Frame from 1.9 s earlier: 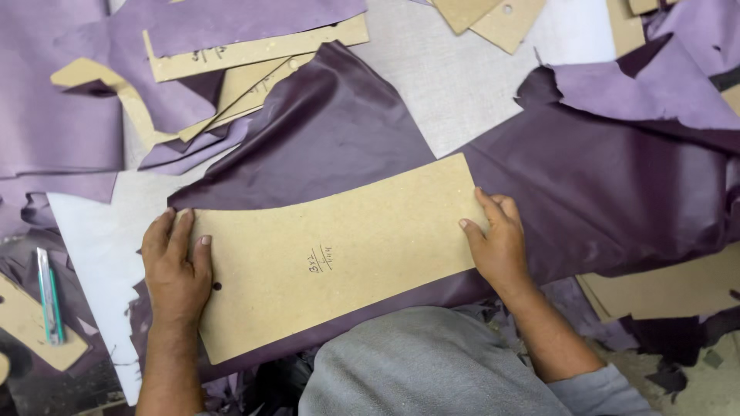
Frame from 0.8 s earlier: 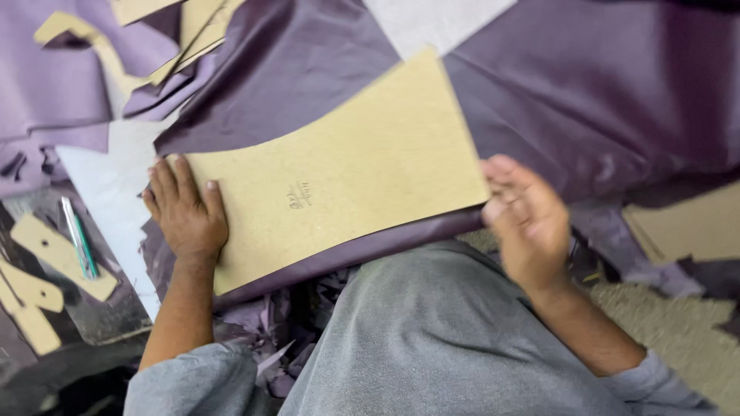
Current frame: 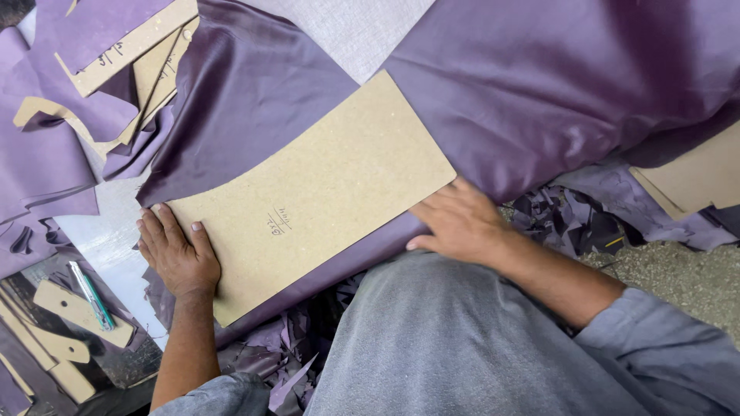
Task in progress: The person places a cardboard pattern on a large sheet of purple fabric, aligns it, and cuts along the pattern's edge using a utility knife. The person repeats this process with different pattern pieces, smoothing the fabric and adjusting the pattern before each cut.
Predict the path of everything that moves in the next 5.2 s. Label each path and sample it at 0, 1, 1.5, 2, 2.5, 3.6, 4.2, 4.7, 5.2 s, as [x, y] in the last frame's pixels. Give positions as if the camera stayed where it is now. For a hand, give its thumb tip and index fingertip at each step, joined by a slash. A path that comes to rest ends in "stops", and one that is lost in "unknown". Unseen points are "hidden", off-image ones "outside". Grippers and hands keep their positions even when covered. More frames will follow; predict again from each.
wide cardboard pattern: [306, 202] [273, 208] [304, 182] [247, 227] [252, 210] [250, 175] [250, 198] [252, 196] [277, 200]
large dark purple leather sheet: [451, 127] [451, 127] [451, 127] [451, 127] [292, 89] [232, 111] [228, 122] [220, 128] [405, 126]
left hand: [198, 216]/[157, 195] [168, 236]/[150, 226] [74, 306]/[65, 303] [132, 236]/[86, 226] [134, 213]/[133, 218] [154, 180]/[149, 176] [159, 183]/[151, 178] [148, 184]/[143, 183] [195, 235]/[178, 216]
right hand: [409, 247]/[408, 183] [373, 196]/[375, 154] [340, 198]/[344, 143] [193, 250]/[165, 209] [202, 261]/[184, 214] [254, 218]/[234, 170] [240, 210]/[217, 170] [253, 221]/[237, 174] [259, 228]/[244, 190]

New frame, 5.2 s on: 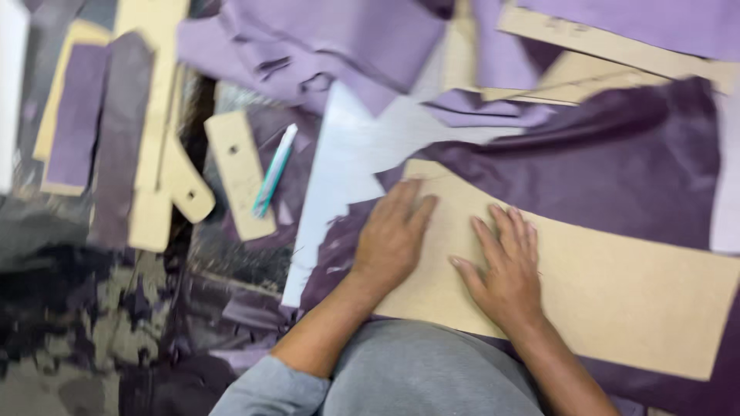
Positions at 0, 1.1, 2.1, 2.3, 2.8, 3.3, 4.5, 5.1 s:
wide cardboard pattern: [555, 283] [542, 290] [554, 295] [567, 295] [561, 301] [559, 298] [576, 318] [513, 281]
large dark purple leather sheet: [624, 196] [624, 196] [624, 196] [624, 196] [624, 196] [624, 196] [624, 196] outside
left hand: [424, 226]/[431, 199] [425, 217]/[444, 183] [432, 208]/[433, 173] [437, 208]/[428, 171] [433, 210]/[433, 174] [433, 212]/[434, 174] [438, 215]/[447, 182] [438, 215]/[447, 183]
right hand: [467, 264]/[489, 225] [605, 351]/[691, 348] [594, 376]/[641, 344] [611, 378]/[652, 358] [636, 389]/[671, 370] [639, 386]/[672, 367] outside outside

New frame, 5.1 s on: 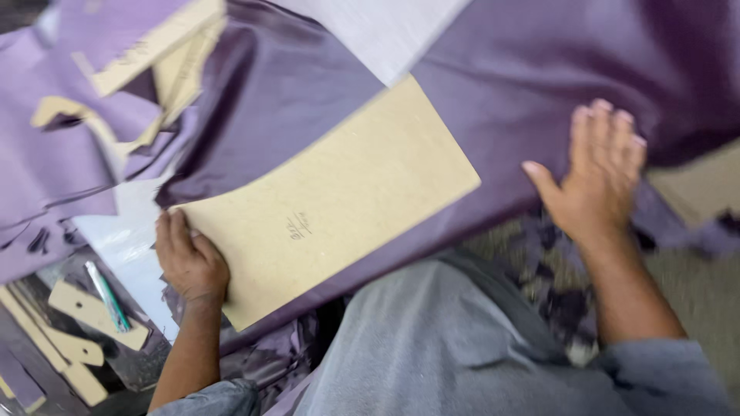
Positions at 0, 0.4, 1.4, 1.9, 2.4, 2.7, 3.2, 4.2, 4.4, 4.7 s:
wide cardboard pattern: [324, 210] [338, 190] [323, 207] [317, 204] [332, 186] outside outside outside stops
narrow curved cardboard pattern: outside outside outside outside outside outside outside outside outside [251, 205]
large dark purple leather sheet: [486, 116] [444, 112] [336, 186] stops
left hand: [194, 228]/[177, 205] [182, 226]/[155, 205] [204, 282]/[178, 265] [233, 305]/[219, 289] [224, 281]/[194, 273] [196, 281]/[160, 284] [197, 262]/[166, 263] [205, 270]/[177, 271] [204, 284]/[179, 283] [138, 322]/[144, 296]
right hand: [527, 170]/[585, 115] [520, 135]/[573, 76] [400, 196]/[437, 144] [394, 196]/[434, 145] [456, 125]/[447, 117] outside outside outside outside [392, 157]/[320, 124]

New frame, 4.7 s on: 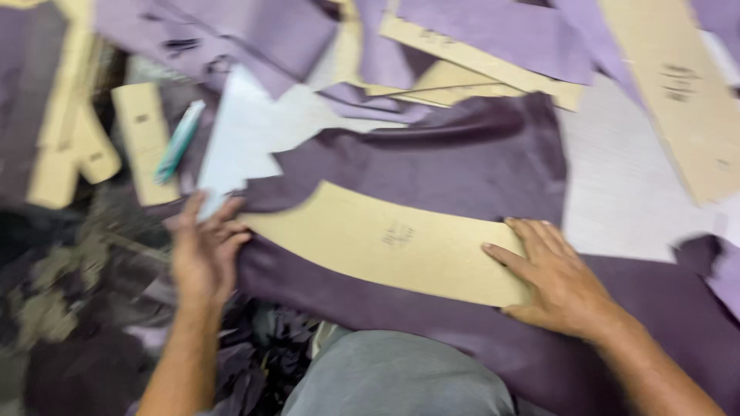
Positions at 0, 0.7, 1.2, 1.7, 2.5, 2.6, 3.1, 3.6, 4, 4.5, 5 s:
narrow curved cardboard pattern: [399, 245] [414, 224] [413, 200] [393, 217] [429, 307] [429, 307] [429, 307] [429, 307] [414, 266] [389, 264] [247, 300]
large dark purple leather sheet: [509, 295] [470, 302] [482, 291] [513, 285] [489, 279] [490, 279] [469, 295] [456, 283] [462, 272] [462, 272] [406, 266]
left hand: [195, 217]/[213, 194] [272, 232]/[271, 215] [298, 223]/[289, 199] [305, 215]/[290, 187] [227, 240]/[211, 241] [222, 239]/[209, 237] [200, 264]/[190, 250] [206, 270]/[194, 249] [288, 240]/[277, 204] [231, 272]/[229, 243] [130, 299]/[123, 294]
right hand: [510, 309]/[488, 235] [530, 160]/[557, 145] [596, 114]/[629, 85] [639, 351]/[686, 347] outside outside outside outside [503, 269]/[543, 249] [478, 283]/[503, 264] [457, 197]/[470, 144]

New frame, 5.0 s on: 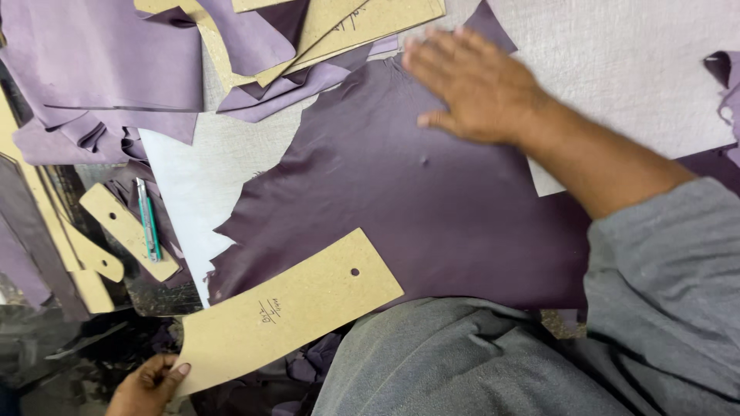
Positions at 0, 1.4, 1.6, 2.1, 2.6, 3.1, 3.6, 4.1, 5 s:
narrow curved cardboard pattern: [283, 314] [342, 276] [309, 274] [301, 270] [271, 239] [392, 172] [196, 268] [208, 225] [253, 200]
large dark purple leather sheet: [428, 208] [478, 233] [478, 233] [478, 233] [478, 233] [478, 233] [478, 233] [486, 235] [479, 227]
left hand: [198, 351]/[194, 349] [245, 250]/[234, 240] [245, 240]/[240, 236] [230, 236]/[229, 235] [233, 239]/[231, 237] [205, 247]/[196, 239] [234, 227]/[219, 233] [225, 237]/[217, 243] [270, 172]/[263, 174]
right hand: [417, 129]/[404, 62] [514, 178]/[518, 170] [528, 172]/[526, 169] [526, 180]/[526, 177] [545, 179]/[540, 173] [565, 178]/[555, 169] [362, 230]/[356, 205] [292, 239]/[301, 188] [288, 240]/[294, 184]

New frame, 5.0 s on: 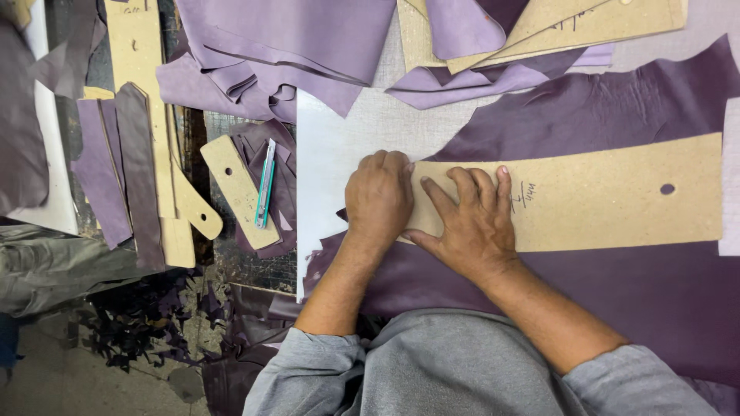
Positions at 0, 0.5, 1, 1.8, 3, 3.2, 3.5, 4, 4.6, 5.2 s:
narrow curved cardboard pattern: [543, 199] [543, 199] [545, 200] [542, 204] [542, 208] [555, 213] [575, 205] [565, 208] [525, 206] [522, 206]
large dark purple leather sheet: [613, 272] [618, 277] [635, 277] [634, 270] [626, 279] [626, 279] [616, 287] [617, 281] [568, 279] [568, 279]
left hand: [409, 165]/[402, 165] [421, 163]/[416, 147] [414, 146]/[415, 140] [353, 209]/[343, 213] [379, 248]/[374, 241] [386, 256]/[380, 245] [366, 239]/[346, 238] [362, 211]/[351, 208] [350, 244]/[354, 239] [348, 237]/[350, 229]
right hand: [406, 239]/[429, 183] [406, 240]/[430, 184] [411, 237]/[435, 182] [417, 229]/[441, 174] [664, 261]/[717, 240] [670, 259]/[734, 236] [676, 257]/outside [668, 257]/[731, 229] [636, 256]/[687, 238] [688, 247]/[697, 233]

